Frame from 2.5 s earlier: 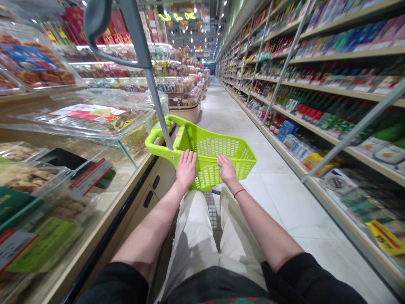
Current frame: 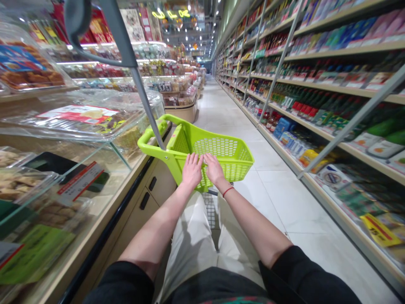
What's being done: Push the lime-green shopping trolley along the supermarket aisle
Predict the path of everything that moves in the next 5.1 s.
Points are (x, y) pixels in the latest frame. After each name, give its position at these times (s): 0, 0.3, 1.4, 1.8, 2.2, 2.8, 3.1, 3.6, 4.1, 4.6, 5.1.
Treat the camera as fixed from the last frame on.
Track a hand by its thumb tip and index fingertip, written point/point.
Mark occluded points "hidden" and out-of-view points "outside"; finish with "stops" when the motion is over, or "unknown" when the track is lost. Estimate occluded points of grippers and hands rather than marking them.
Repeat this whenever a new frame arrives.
right hand: (210, 167)/(202, 155) (227, 170)/(222, 157) (232, 168)/(229, 157) (213, 166)/(205, 156) (237, 168)/(232, 157) (232, 169)/(224, 158) (240, 168)/(236, 157) (234, 169)/(227, 158) (227, 167)/(221, 156) (242, 170)/(237, 157) (232, 169)/(225, 157)

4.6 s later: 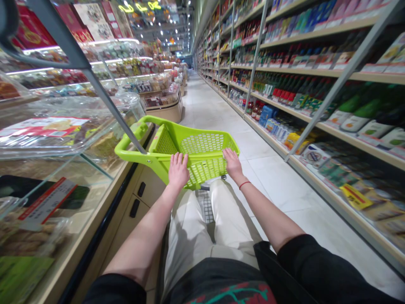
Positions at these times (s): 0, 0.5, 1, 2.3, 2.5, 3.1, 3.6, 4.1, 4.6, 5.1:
small white wipe: (212, 155) (214, 154) hidden (210, 156) (206, 156) (197, 157) (205, 155) (206, 156) (188, 156) (195, 156)
left hand: (185, 169)/(187, 155) (186, 169)/(187, 155) (186, 169)/(187, 155) (186, 169)/(187, 155) (186, 169)/(187, 155) (186, 169)/(187, 155) (186, 169)/(187, 154) (182, 170)/(183, 154) (172, 169)/(169, 153) (171, 170)/(169, 153)
right hand: (229, 162)/(222, 151) (219, 163)/(211, 153) (229, 160)/(225, 150) (214, 162)/(207, 153) (227, 158)/(223, 151) (202, 163)/(192, 154) (209, 160)/(201, 153) (211, 160)/(201, 154) (193, 160)/(183, 154) (200, 160)/(191, 153)

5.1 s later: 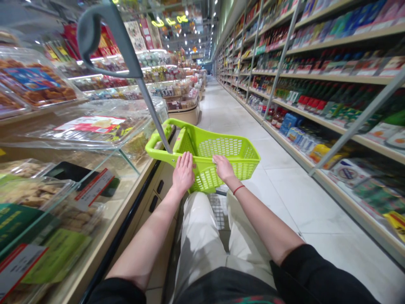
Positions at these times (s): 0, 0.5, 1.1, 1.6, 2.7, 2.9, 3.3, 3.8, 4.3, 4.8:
small white wipe: (214, 160) (187, 155) (197, 156) (198, 157) (196, 156) (186, 155) (211, 158) (209, 158) (190, 161) (208, 159)
left hand: (191, 171)/(191, 155) (185, 172)/(185, 155) (183, 170)/(182, 155) (181, 170)/(182, 154) (179, 166)/(181, 152) (179, 165)/(182, 153) (181, 165)/(184, 153) (182, 161)/(185, 155) stops
right hand: (219, 164)/(210, 156) (192, 159)/(184, 153) (201, 160)/(194, 154) (202, 161)/(195, 154) (199, 158)/(192, 154) (190, 158)/(183, 152) (214, 161)/(205, 155) (213, 161)/(205, 155) (190, 165)/(186, 163) (209, 166)/(205, 163)

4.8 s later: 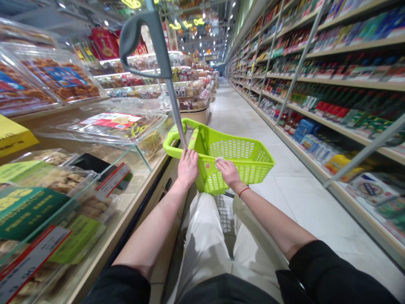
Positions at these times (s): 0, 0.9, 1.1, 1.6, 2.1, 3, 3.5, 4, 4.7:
small white wipe: (218, 160) (209, 162) (203, 161) (226, 164) (223, 164) (228, 162) (215, 151) (222, 161) (220, 162)
left hand: (195, 161)/(197, 155) (196, 162)/(199, 157) (196, 162)/(198, 156) (195, 164)/(199, 155) (196, 165)/(200, 155) (200, 163)/(207, 155) stops
right hand: (219, 168)/(214, 164) (211, 169)/(205, 166) (204, 168)/(198, 165) (227, 171)/(221, 167) (224, 171)/(218, 167) (229, 169)/(223, 164) (218, 154)/(212, 148) (224, 156)/(221, 156) (221, 157)/(219, 160)

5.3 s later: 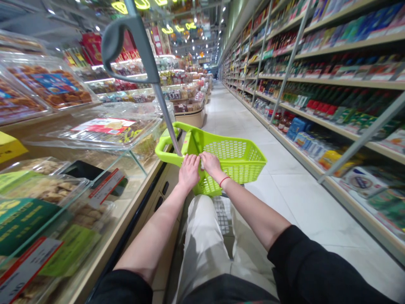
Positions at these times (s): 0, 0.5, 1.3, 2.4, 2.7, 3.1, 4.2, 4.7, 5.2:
small white wipe: (202, 161) (223, 161) (220, 158) (203, 156) (222, 159) (225, 159) (231, 161) (229, 161) (227, 161)
left hand: (196, 170)/(200, 157) (196, 170)/(200, 157) (196, 170)/(200, 157) (201, 168)/(201, 156) (200, 168)/(201, 157) (209, 171)/(212, 158) (211, 173)/(214, 159) stops
right hand: (200, 155)/(199, 157) (225, 165)/(217, 158) (222, 166)/(215, 157) (206, 168)/(201, 154) (226, 168)/(220, 157) (218, 168)/(212, 156) (235, 170)/(228, 159) (223, 171)/(215, 158) (230, 171)/(224, 158)

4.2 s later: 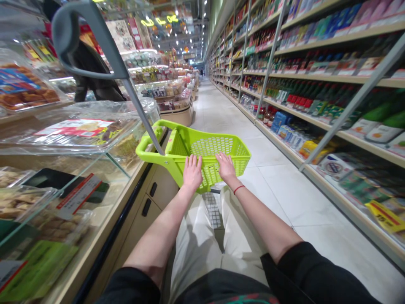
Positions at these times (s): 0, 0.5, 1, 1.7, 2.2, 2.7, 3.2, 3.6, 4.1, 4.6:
right hand: (222, 166)/(215, 155) (210, 167)/(201, 155) (217, 167)/(210, 154) (223, 166)/(218, 154) (216, 168)/(207, 155) (213, 166)/(207, 154) (227, 165)/(220, 154) (212, 168)/(207, 154) (231, 164)/(224, 154) (212, 167)/(202, 154)

